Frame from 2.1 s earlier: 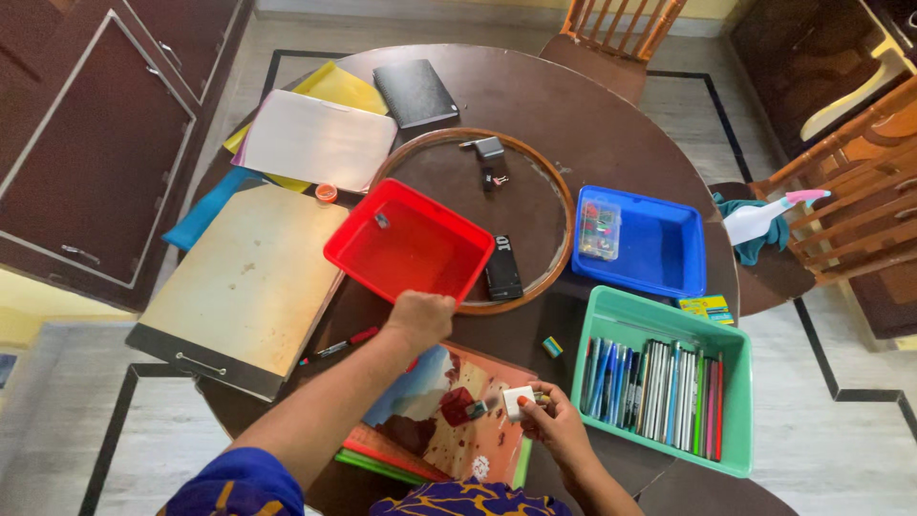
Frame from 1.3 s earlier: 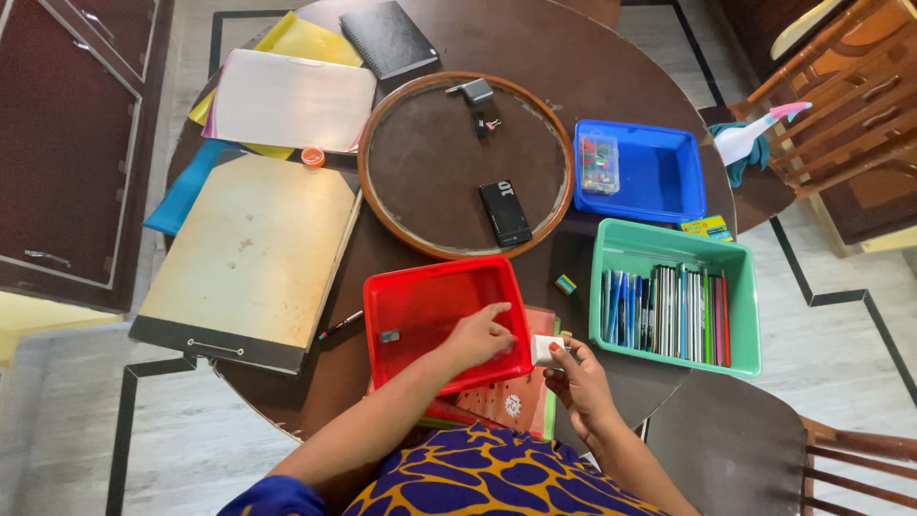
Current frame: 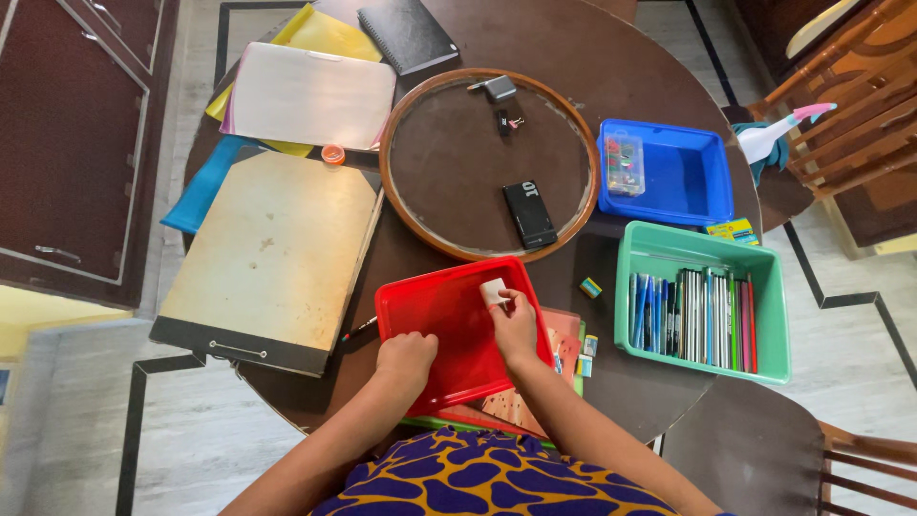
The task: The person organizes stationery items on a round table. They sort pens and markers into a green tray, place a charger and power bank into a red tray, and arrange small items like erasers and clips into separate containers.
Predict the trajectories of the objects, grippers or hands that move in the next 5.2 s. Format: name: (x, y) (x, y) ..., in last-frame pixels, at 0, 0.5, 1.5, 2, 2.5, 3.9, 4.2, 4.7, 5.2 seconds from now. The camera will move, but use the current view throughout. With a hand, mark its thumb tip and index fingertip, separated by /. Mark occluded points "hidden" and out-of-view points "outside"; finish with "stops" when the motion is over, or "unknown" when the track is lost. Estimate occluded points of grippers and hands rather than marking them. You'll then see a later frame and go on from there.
black power bank: (529, 214) (529, 214) (514, 208) (447, 326) (430, 317) (425, 299) stops
red-capped marker: (360, 328) (360, 328) (360, 328) hidden hidden (355, 307) (448, 318) (607, 294) (641, 291)
small wrapped eraser: hidden hidden (406, 347) (375, 345) hidden hidden hidden hidden (453, 347)
left hand: (419, 362)/(423, 353) (431, 358)/(436, 345) (410, 326)/(418, 321) (365, 298)/(397, 314) (387, 329)/(380, 306) (352, 332)/(340, 340) (443, 348)/(432, 357) (506, 349)/(493, 336) (461, 353)/(463, 331)
right hand: (495, 306)/(501, 292) (497, 302)/(493, 283) (505, 225)/(516, 229) (467, 356)/(462, 307) (461, 335)/(436, 297) (482, 376)/(482, 364) (483, 353)/(480, 340) (604, 293)/(598, 285) (633, 306)/(648, 283)

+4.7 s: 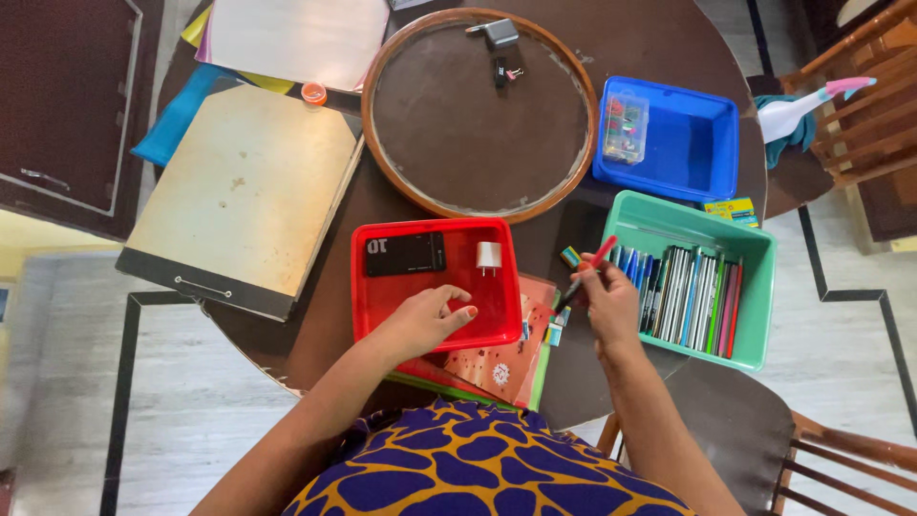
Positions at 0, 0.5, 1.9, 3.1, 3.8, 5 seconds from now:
red plastic tray: (436, 284) (436, 284) (436, 284) (418, 287) (423, 286) (414, 290)
red-capped marker: (589, 268) (631, 269) (599, 283) stops
small wrapped eraser: hidden (425, 305) (358, 297) (338, 295) (327, 299) (327, 299)
small wrapped eraser: (524, 331) (524, 331) hidden hidden hidden (367, 312)
left hand: (472, 313)/(463, 298) (430, 312)/(436, 290) (346, 302)/(332, 292) (340, 322)/(336, 307) (344, 321)/(344, 309) (338, 325)/(336, 323)
right hand: (586, 267)/(582, 257) (619, 284)/(640, 262) (435, 339)/(424, 323) (355, 304)/(353, 291) (426, 298)/(423, 281) (371, 325)/(369, 301)

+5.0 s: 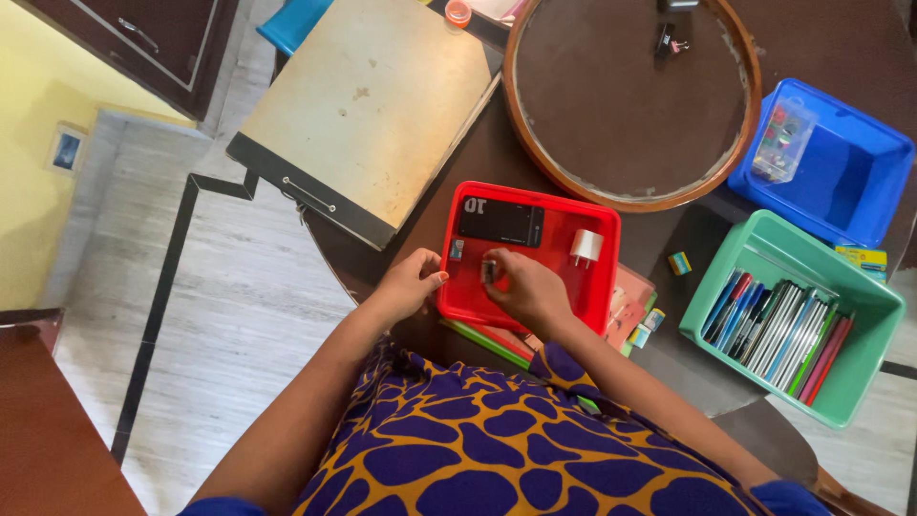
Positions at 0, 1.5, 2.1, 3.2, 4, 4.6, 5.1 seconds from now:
small wrapped eraser: (489, 271) (468, 249) stops
small wrapped eraser: (639, 335) (635, 341) (528, 283) (480, 251) stops
small wrapped eraser: (653, 320) (653, 320) (653, 320) (653, 320) (661, 314) (506, 257) (498, 251)
right hand: (489, 284)/(491, 260) (631, 359)/(638, 328) (531, 298)/(534, 265) (482, 266)/(491, 253) (653, 320)/(665, 300) (507, 269)/(501, 247) (520, 259)/(523, 243)

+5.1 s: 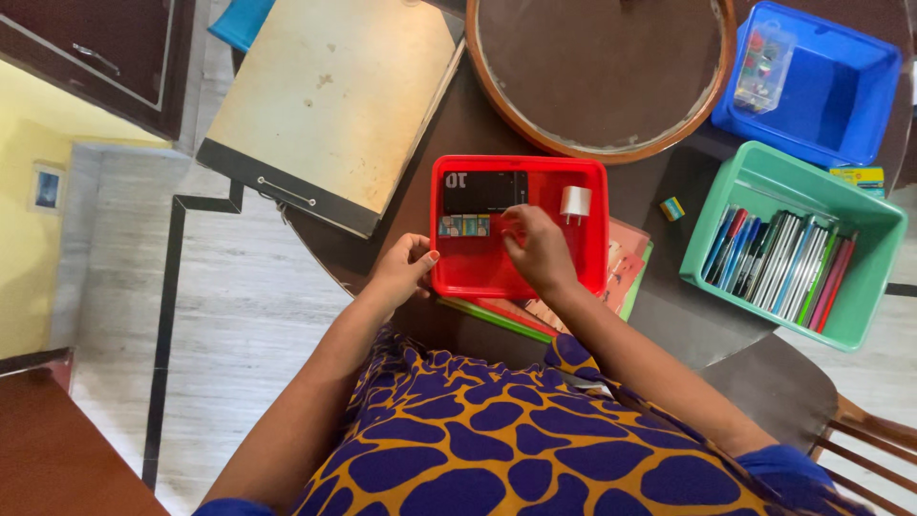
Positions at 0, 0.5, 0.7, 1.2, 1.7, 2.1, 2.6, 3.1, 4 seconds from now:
red plastic tray: (519, 226) (517, 226) (517, 228) (517, 226) (518, 225) (504, 211) (466, 242) (422, 250) (524, 264)
small wrapped eraser: (672, 209) (663, 194) (659, 188) (499, 228) (519, 244) stops
stack of notebooks with orange cover: (550, 308) (550, 308) (550, 308) (550, 308) (550, 308) (550, 308) (553, 295) (527, 300) (561, 329)
left hand: (435, 252)/(433, 253) (433, 251)/(430, 251) (433, 252)/(430, 251) (434, 253)/(431, 253) (442, 262)/(437, 257) (419, 256)/(427, 270) (387, 297)/(396, 309) (345, 316)/(351, 327) (447, 298)/(449, 299)
right hand: (509, 233)/(509, 217) (663, 216)/(660, 194) (645, 197)/(663, 176) (491, 239)/(505, 216) (543, 214)/(550, 198) (641, 234)/(653, 225) (580, 244)/(605, 214) (548, 271)/(558, 233) (654, 243)/(655, 229)

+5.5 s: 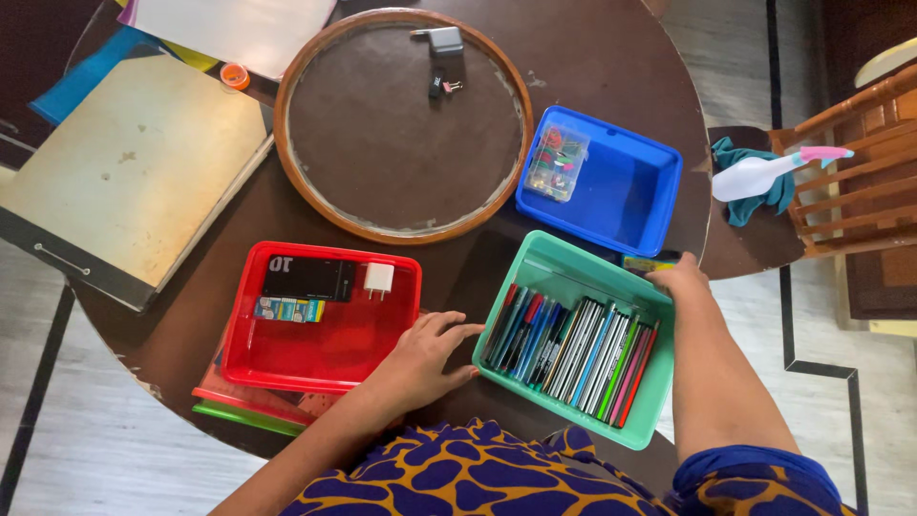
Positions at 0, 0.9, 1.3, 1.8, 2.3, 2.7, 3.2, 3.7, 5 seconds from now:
small yellow box: (649, 264) (527, 271) (354, 346) (301, 347) (280, 345) (290, 356) (299, 351) (284, 347) (284, 347)
gray charger: (446, 42) (446, 42) (446, 42) (446, 42) (446, 42) (446, 42) (446, 42) (446, 42) (431, 118)
short striped pencil: (420, 33) (420, 33) (420, 33) (420, 33) (420, 33) (420, 33) (420, 33) (420, 33) (405, 112)
left hand: (474, 377)/(481, 328) (420, 379)/(421, 334) (319, 395)/(314, 378) (281, 401)/(283, 367) (271, 408)/(281, 371) (279, 398)/(276, 376) (288, 387)/(290, 361) (326, 271)/(328, 235) (358, 243)/(333, 187)
right hand: (645, 276)/(687, 256) (544, 276)/(556, 260) (367, 337)/(374, 321) (333, 350)/(351, 321) (313, 354)/(330, 332) (316, 369)/(331, 365) (328, 369)/(338, 363) (393, 268)/(397, 257) (421, 139)/(423, 116)

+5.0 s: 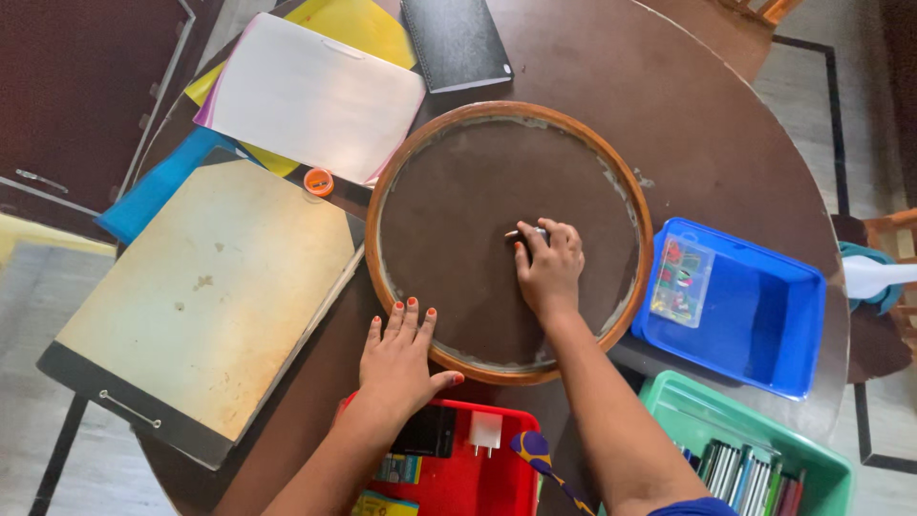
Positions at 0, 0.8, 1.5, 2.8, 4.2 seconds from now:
gray charger: (537, 235) (560, 315) (463, 486) outside outside
black USB drive: (543, 208) (543, 208) (543, 208) (526, 351) (450, 515)
short striped pencil: (514, 234) (498, 306) stops
left hand: (460, 378)/(428, 308) (459, 373)/(436, 304) (425, 505)/(446, 453) (420, 506)/(423, 484) (459, 466)/(467, 446)
right hand: (519, 251)/(522, 227) (543, 310)/(569, 285) (460, 496)/(460, 466) (530, 363)/(541, 364) (543, 340)/(533, 319)

